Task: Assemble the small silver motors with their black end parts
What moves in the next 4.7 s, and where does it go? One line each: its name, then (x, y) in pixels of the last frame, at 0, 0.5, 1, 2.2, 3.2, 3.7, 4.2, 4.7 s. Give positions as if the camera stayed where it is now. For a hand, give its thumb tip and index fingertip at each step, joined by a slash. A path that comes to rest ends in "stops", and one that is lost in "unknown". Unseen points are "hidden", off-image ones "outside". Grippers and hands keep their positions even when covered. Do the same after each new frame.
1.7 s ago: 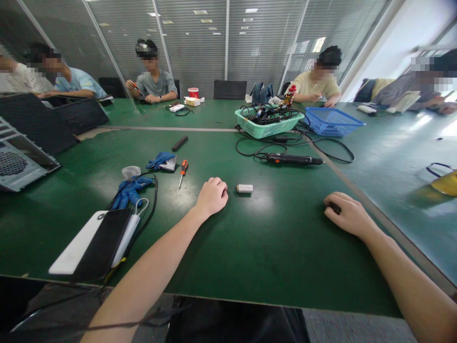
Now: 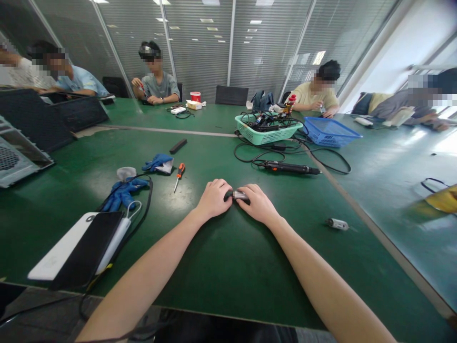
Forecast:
left hand: (230, 198)/(232, 193) (230, 198)/(231, 195) (229, 197)/(231, 196) (226, 197)/(227, 196) (220, 196)/(225, 195) stops
right hand: (240, 200)/(236, 192) (240, 201)/(236, 192) (239, 200)/(236, 193) (241, 200)/(239, 193) (241, 201)/(239, 191) (241, 202)/(239, 191) (231, 200)/(229, 195) (233, 197)/(233, 197)

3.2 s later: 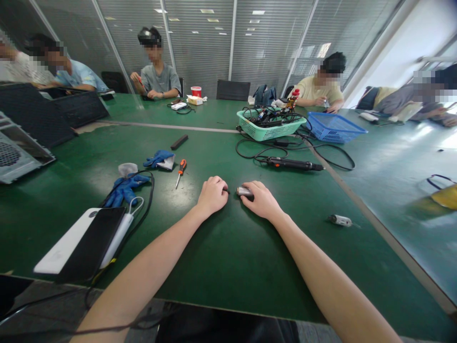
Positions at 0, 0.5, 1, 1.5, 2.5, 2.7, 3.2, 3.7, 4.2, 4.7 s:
small silver cylindrical motor: (243, 191) (243, 192) (236, 192) (238, 192) (306, 193) (306, 192) (309, 193) (309, 193) (311, 194) (311, 197)
right hand: (244, 197)/(241, 187) (243, 197)/(241, 187) (233, 195)/(232, 190) (236, 192)/(236, 193) (300, 193)/(303, 195) (301, 193)/(304, 195) (304, 192)/(307, 195) (304, 193)/(307, 195) (306, 194)/(308, 196) (304, 197)/(300, 194)

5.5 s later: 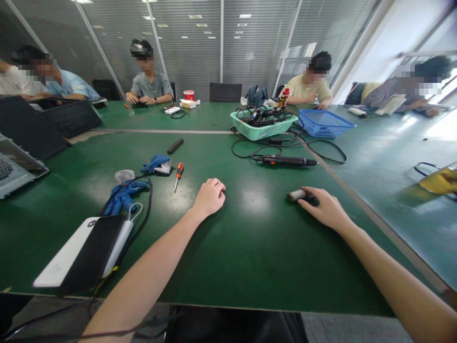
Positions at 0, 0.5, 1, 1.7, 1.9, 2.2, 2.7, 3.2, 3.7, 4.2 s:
small silver cylindrical motor: (297, 195) (239, 193) stops
small silver cylindrical motor: hidden hidden (260, 201) (248, 202) (248, 201) (247, 203) (245, 204) stops
small black end part: hidden (226, 192) (227, 195) (229, 194) (228, 193) (228, 194) (227, 195) (226, 194) (229, 206) (229, 207)
left hand: (221, 192)/(225, 192) (226, 196)/(230, 190) (233, 199)/(233, 194) (234, 198)/(234, 191) (234, 197)/(234, 190) (233, 197)/(235, 189) (233, 198)/(235, 189) (231, 196)/(233, 189) (232, 209)/(232, 208) (231, 210)/(233, 209)
right hand: (300, 201)/(301, 189) (239, 198)/(242, 192) (256, 210)/(250, 203) (245, 210)/(244, 203) (245, 209)/(244, 204) (245, 210)/(242, 204) stops

